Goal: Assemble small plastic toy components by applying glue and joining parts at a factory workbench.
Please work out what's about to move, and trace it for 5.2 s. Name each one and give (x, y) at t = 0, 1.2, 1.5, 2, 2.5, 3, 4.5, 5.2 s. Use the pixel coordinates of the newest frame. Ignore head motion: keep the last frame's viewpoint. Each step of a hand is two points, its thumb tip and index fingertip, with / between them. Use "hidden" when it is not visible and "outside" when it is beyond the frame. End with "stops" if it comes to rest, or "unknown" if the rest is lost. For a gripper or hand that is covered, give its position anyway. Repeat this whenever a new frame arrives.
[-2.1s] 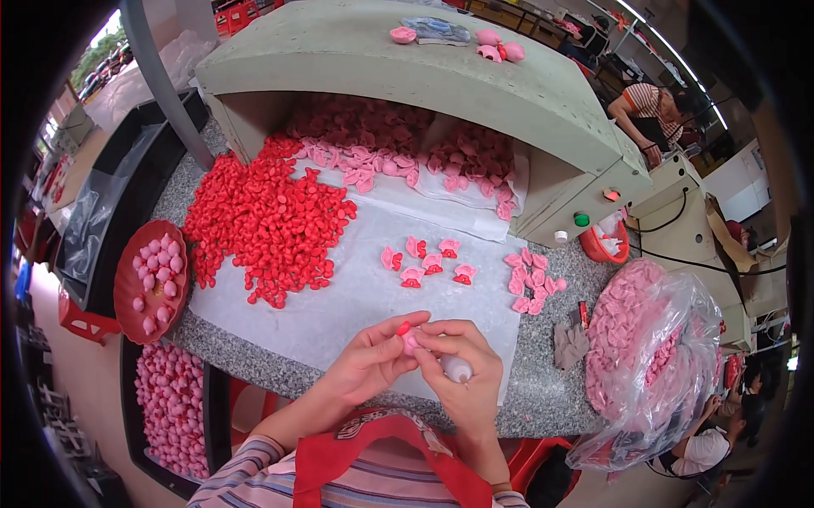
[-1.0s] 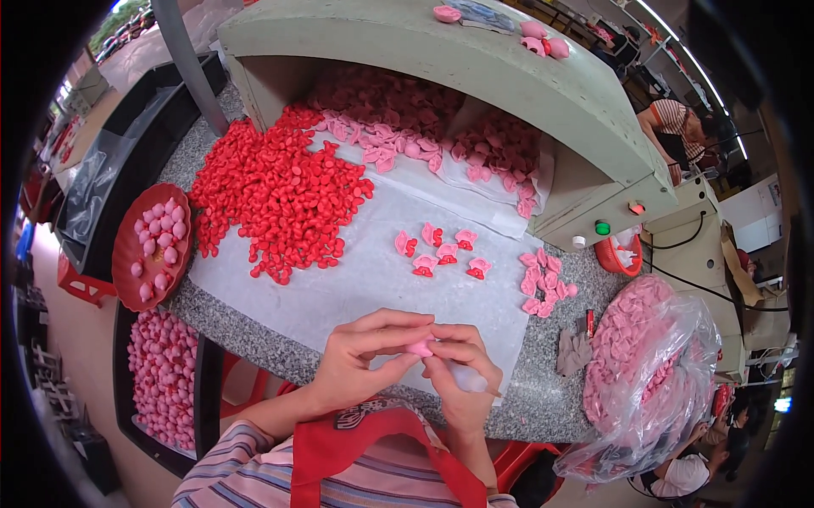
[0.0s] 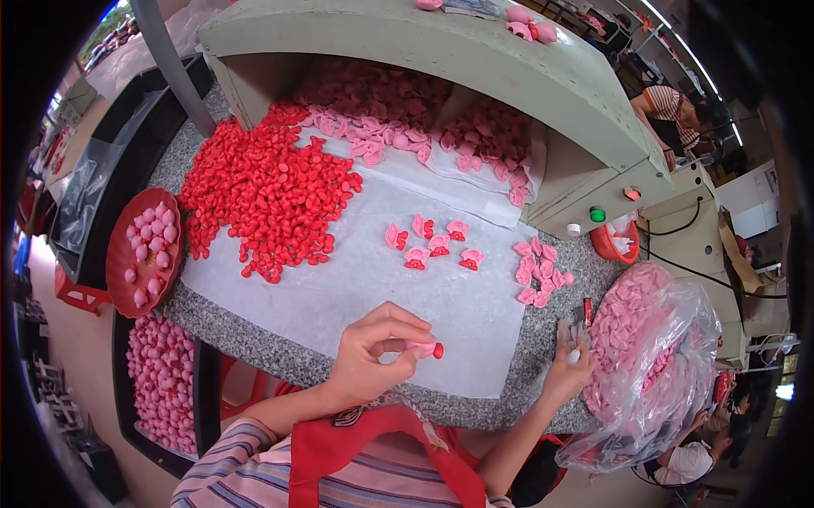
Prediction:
small translucent glue bottle: (574, 356) (517, 374) (470, 378) (466, 368) (471, 376) (512, 338) (476, 365) (475, 353)
gray cloth rag: (570, 338) (513, 323) (513, 323) (513, 323) (513, 323) (509, 317) (554, 341) (554, 341)
left hand: (418, 348)/(428, 339) (426, 368)/(419, 333) (422, 366)/(414, 329) (418, 351)/(414, 320) (421, 353)/(427, 323) (425, 358)/(433, 328) (403, 310)/(433, 343) (427, 357)/(434, 321)
right hand: (561, 344)/(575, 339) (500, 353)/(507, 337) (429, 362)/(433, 349) (427, 355)/(433, 342) (428, 360)/(437, 338) (502, 330)/(508, 319) (433, 356)/(432, 338) (448, 343)/(447, 322)

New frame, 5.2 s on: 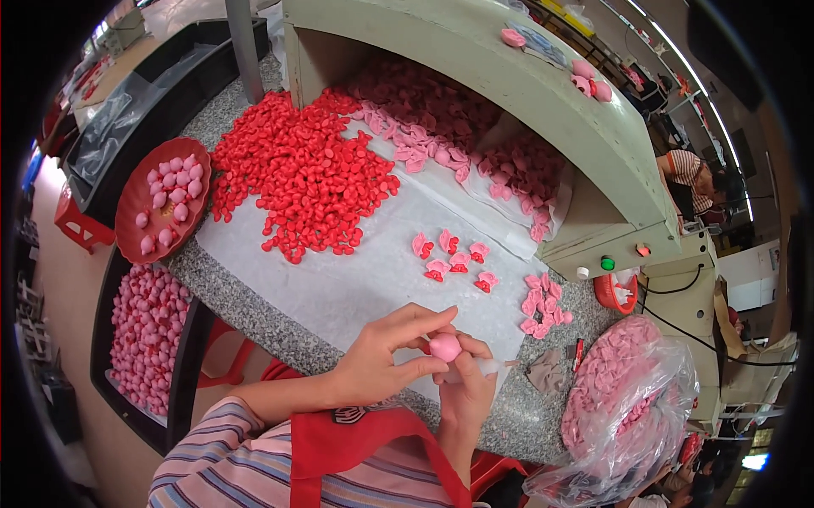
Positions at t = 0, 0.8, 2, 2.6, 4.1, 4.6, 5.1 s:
small translucent glue bottle: (482, 367) hidden (459, 363) (474, 374) (473, 377) (487, 379) (486, 373)
round pink toy with red base: (444, 347) (442, 349) (426, 333) (433, 351) (436, 354) (442, 357) (435, 352)
left hand: (440, 363)/(455, 330) (444, 359)/(449, 331) (430, 345)/(434, 323) (432, 359)/(437, 339) (432, 359)/(437, 342) (444, 356)/(447, 344) (441, 353)/(445, 339)
right hand: (458, 354)/(460, 334) (452, 348)/(438, 335) (458, 349)/(443, 324) (440, 356)/(442, 336) (441, 357)/(444, 343) (458, 354)/(460, 346) (457, 342)/(448, 339)

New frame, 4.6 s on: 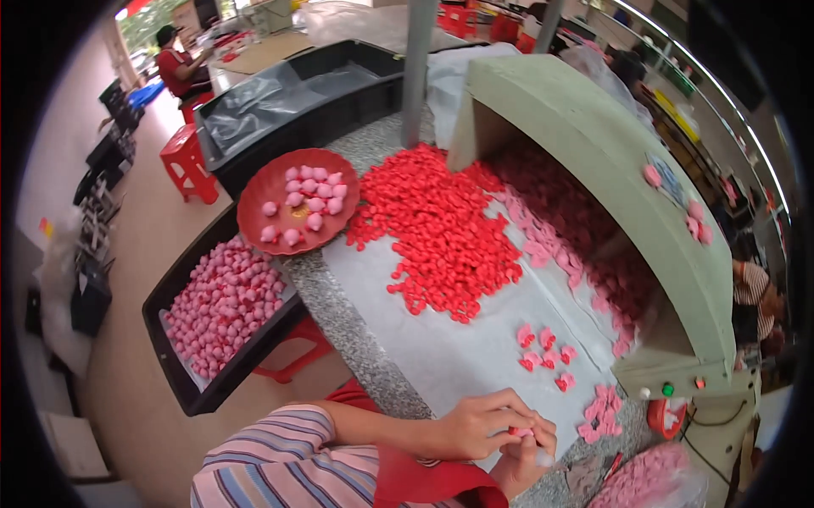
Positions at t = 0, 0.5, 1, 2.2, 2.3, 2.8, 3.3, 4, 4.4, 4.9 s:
small translucent glue bottle: (543, 458) (542, 454) (531, 451) (519, 448) (520, 444) (532, 445) (526, 439) hidden hidden hidden
round pink toy with red base: (521, 432) (519, 426) (501, 422) (494, 402) (495, 401) (485, 374) (276, 217) stops
round pink toy with red base: (293, 185) (293, 185) (293, 185) (293, 185) (293, 185) (293, 185) (293, 185) (293, 185) (284, 191) (268, 200)
left hand: (516, 431)/(524, 422) (515, 428)/(524, 417) (506, 426)/(517, 414) (497, 395)/(515, 393) (498, 397)/(516, 393) (476, 375)/(484, 357) (426, 311)/(421, 293) (420, 299)/(423, 292) (280, 186)/(277, 181) (262, 202)/(280, 192)
right hand: (527, 433)/(530, 426) (528, 422)/(521, 418) (512, 424)/(515, 415) (500, 419)/(522, 408) (502, 417)/(522, 406) (509, 418)/(508, 420) (511, 412)/(507, 415) (513, 415)/(508, 419) (496, 400)/(494, 401) (497, 408)/(496, 408)

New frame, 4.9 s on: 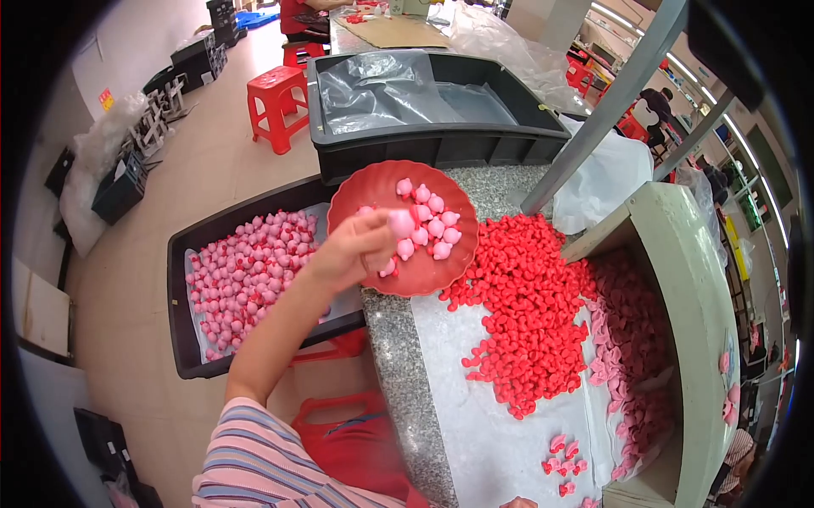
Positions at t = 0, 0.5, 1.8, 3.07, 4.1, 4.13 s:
round pink toy with red base: (401, 224) (410, 284) (405, 257) (429, 299) stops
left hand: (395, 224)/(415, 219) (389, 284)/(430, 287) (416, 273)/(413, 251) (519, 444)/(534, 435) (539, 477)/(545, 472) (537, 479)/(543, 473)

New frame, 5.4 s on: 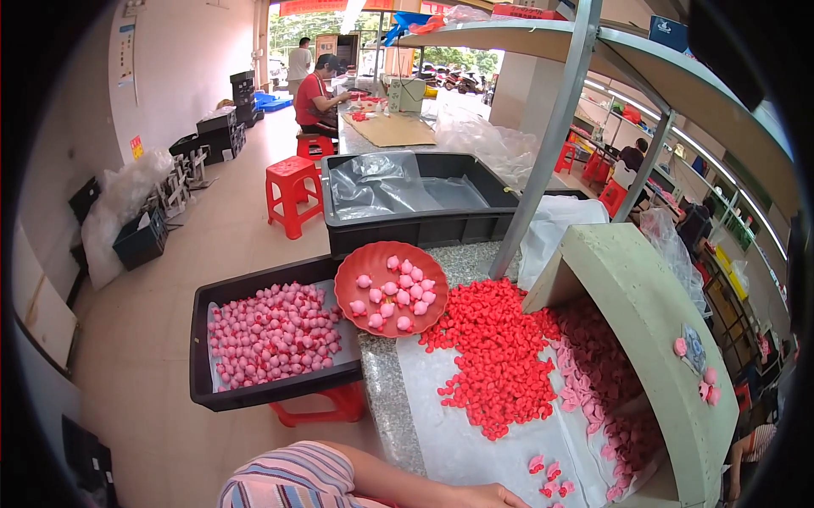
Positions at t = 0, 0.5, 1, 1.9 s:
left hand: outside outside (519, 497)/(534, 502) (516, 505)/outside

